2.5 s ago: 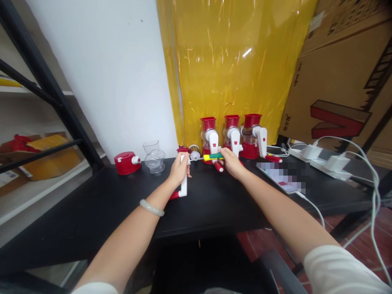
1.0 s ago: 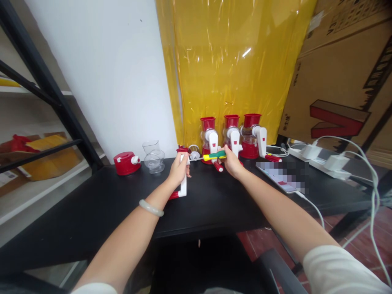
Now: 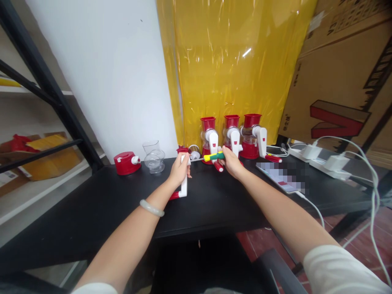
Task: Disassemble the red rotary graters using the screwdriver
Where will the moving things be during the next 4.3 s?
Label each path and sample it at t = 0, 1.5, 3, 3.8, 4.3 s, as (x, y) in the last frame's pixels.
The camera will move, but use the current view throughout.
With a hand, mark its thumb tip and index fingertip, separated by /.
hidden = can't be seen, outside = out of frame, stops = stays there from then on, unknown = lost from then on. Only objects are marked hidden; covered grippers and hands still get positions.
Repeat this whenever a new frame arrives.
white crank handle with red grip: (184, 178) (184, 177) (184, 177) (184, 175) (184, 165)
left hand: (189, 153)/(190, 157) (189, 153)/(191, 157) (189, 153)/(190, 156) (187, 151)/(188, 155) (175, 159)/(180, 149)

